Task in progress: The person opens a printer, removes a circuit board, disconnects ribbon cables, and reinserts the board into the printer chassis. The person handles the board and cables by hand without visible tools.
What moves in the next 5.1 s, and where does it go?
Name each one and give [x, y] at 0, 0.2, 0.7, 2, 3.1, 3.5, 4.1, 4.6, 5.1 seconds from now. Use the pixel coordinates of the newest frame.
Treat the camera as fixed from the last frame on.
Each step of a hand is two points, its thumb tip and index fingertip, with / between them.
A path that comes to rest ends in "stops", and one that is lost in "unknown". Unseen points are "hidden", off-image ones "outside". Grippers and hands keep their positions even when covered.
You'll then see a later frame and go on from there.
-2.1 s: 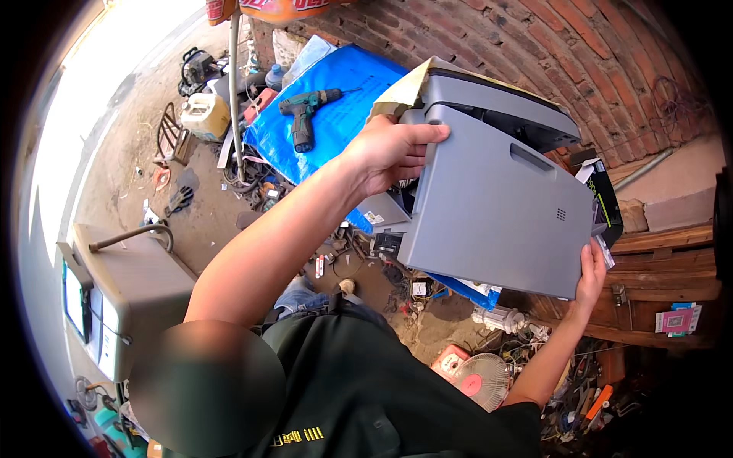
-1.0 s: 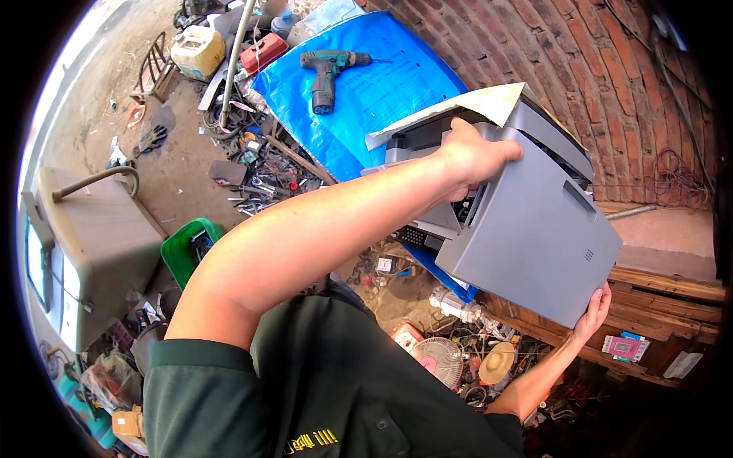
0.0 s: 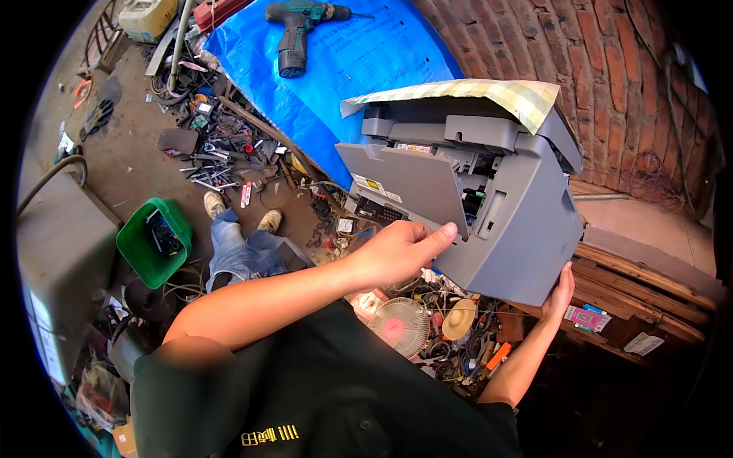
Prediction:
grey plastic printer side panel: [525, 229] [527, 233] [525, 234] [545, 289] [509, 22] [479, 40] [466, 38] stops
left hand: [453, 231]/[438, 248] [458, 221]/[451, 255] [457, 235]/[433, 254] [464, 321]/[454, 290] outside [396, 13]/[391, 23] [350, 36]/[338, 20] [252, 74]/[240, 66] [162, 229]/[162, 233]
right hand: [569, 262]/[558, 254] [575, 265]/[561, 259] [567, 261]/[554, 255] [582, 298]/[574, 283] [466, 330]/[460, 325] [369, 360]/[361, 357] [361, 326]/[339, 324] [325, 301]/[324, 300] [331, 307]/[323, 315]

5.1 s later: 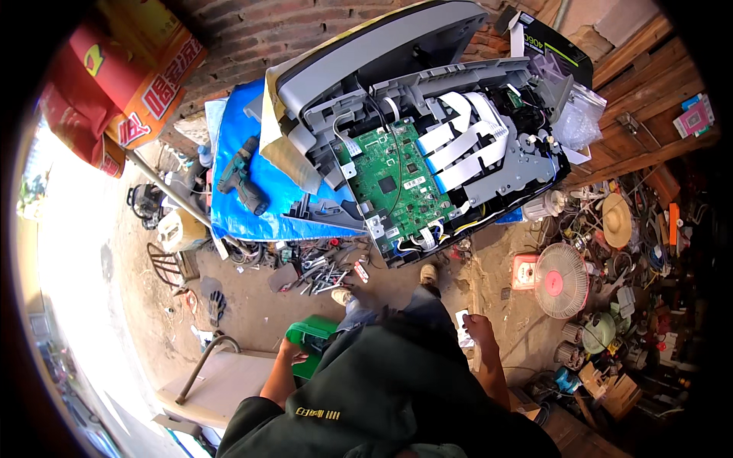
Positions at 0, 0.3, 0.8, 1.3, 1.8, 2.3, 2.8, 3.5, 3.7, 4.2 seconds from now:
green circuit board: hidden hidden [550, 89] [550, 89] [542, 75] [599, 114] [379, 214] [319, 185] [328, 185] [329, 185]
left hand: [299, 342]/[302, 344] [331, 328]/[324, 326] [381, 354]/[379, 352] [378, 314]/[374, 312] [399, 354]/[396, 355] [421, 319]/[417, 299] [390, 279]/[358, 210] [261, 205]/[288, 171] [278, 202]/[297, 170] [280, 202]/[300, 171]
right hand: [462, 315]/[463, 325] [472, 286]/[473, 287] [502, 245]/[503, 245] [585, 110]/[577, 106] [543, 86]/[548, 78] [610, 163]/[605, 102] [393, 293]/[437, 177] [495, 225]/[497, 206] [495, 225]/[497, 207] [492, 228]/[493, 212]

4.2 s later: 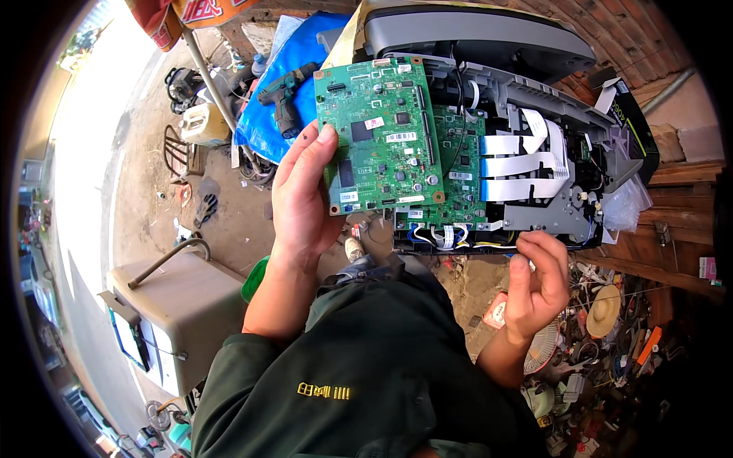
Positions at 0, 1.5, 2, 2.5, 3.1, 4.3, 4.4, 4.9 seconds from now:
green circuit board: [378, 136] [367, 145] [365, 146] [379, 152] [383, 154] [362, 153] [349, 152] [320, 162]
left hand: [322, 129]/[355, 109] [302, 143]/[340, 117] [305, 139]/[339, 119] [323, 149]/[354, 126] [326, 152]/[356, 127] [305, 160]/[334, 127] [294, 160]/[324, 127] [267, 174]/[293, 140]
right hand: [513, 257]/[520, 242] [501, 259]/[511, 248] [500, 259]/[509, 249] [499, 261]/[508, 251] [494, 258]/[505, 248] [493, 261]/[503, 251] [503, 258]/[515, 246] [558, 174]/[558, 157]

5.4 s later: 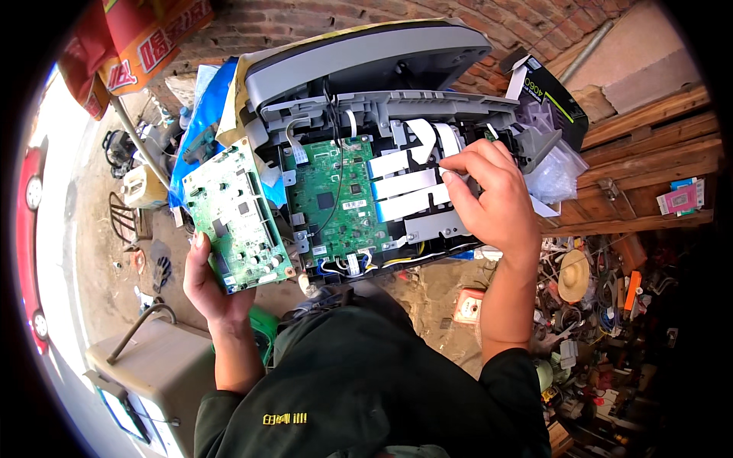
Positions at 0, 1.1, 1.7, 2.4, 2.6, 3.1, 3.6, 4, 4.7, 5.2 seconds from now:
green circuit board: [236, 219] [245, 228] [253, 228] [262, 231] [264, 231] [264, 231] [294, 232] [313, 225] [311, 221] [307, 223]
left hand: [196, 241]/[213, 206] [205, 249]/[222, 214] [214, 247]/[235, 207] [234, 246]/[243, 211] [233, 245]/[244, 211] [233, 245]/[243, 212] [259, 246]/[274, 213] [279, 236]/[294, 205] [280, 229]/[293, 203] [279, 231]/[290, 201]
right hand: [452, 177]/[450, 166] [367, 151]/[377, 145] [375, 146]/[377, 138] [375, 141]/[382, 137] [379, 141]/[385, 139] [363, 145]/[371, 136] [357, 137]/[365, 132] stops

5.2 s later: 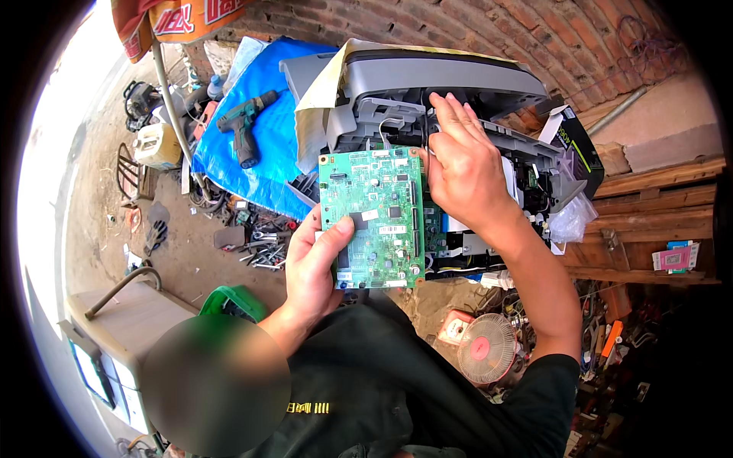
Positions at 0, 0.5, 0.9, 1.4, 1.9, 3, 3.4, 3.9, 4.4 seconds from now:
green circuit board: [372, 219] [372, 215] [372, 215] [367, 214] [365, 212] [445, 271] [548, 289] [508, 285] [462, 302]
left hand: [344, 221]/[356, 194] [340, 215]/[354, 192] [339, 215]/[354, 190] [331, 215]/[348, 189] [323, 211]/[341, 186] [426, 311]/[422, 255] [407, 164]/[424, 136] [392, 146]/[406, 140] [388, 145]/[402, 139]
right hand: [429, 151]/[441, 151] [433, 149]/[441, 148] [428, 155]/[436, 151] [431, 149]/[436, 146] [430, 147]/[433, 142] [470, 306]/[459, 263] [539, 310]/[554, 299] [505, 307]/[520, 283] [475, 319]/[485, 296]

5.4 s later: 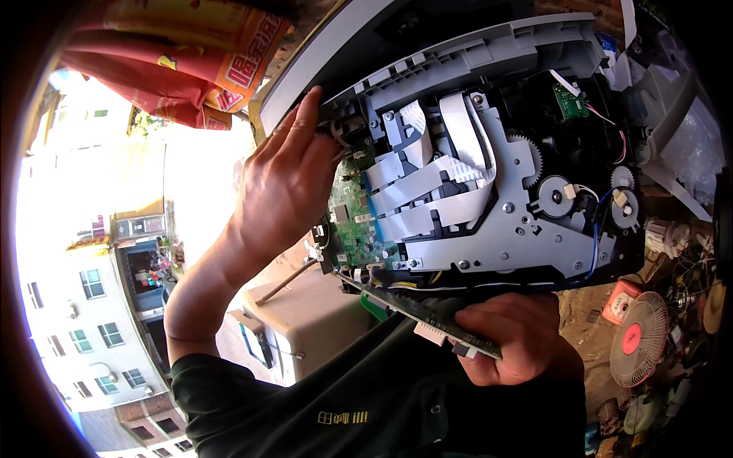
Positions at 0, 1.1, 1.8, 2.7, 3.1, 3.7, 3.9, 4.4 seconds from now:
green circuit board: [421, 315] [410, 300] [402, 307] [398, 309] [404, 300] [430, 295] [432, 293] [424, 299]
left hand: [325, 154]/[321, 152] [317, 153]/[311, 159] [313, 157]/[318, 151] [313, 157]/[311, 152] [321, 171]/[316, 165] [328, 137]/[329, 121] [351, 140]/[358, 124] [334, 156]/[335, 144]
right hand: [456, 336]/[463, 312] [449, 328]/[457, 299] [446, 329]/[453, 310] [440, 337]/[445, 315] [448, 326]/[457, 311] [461, 310]/[474, 300] [462, 307]/[475, 298] [457, 319]/[471, 304]

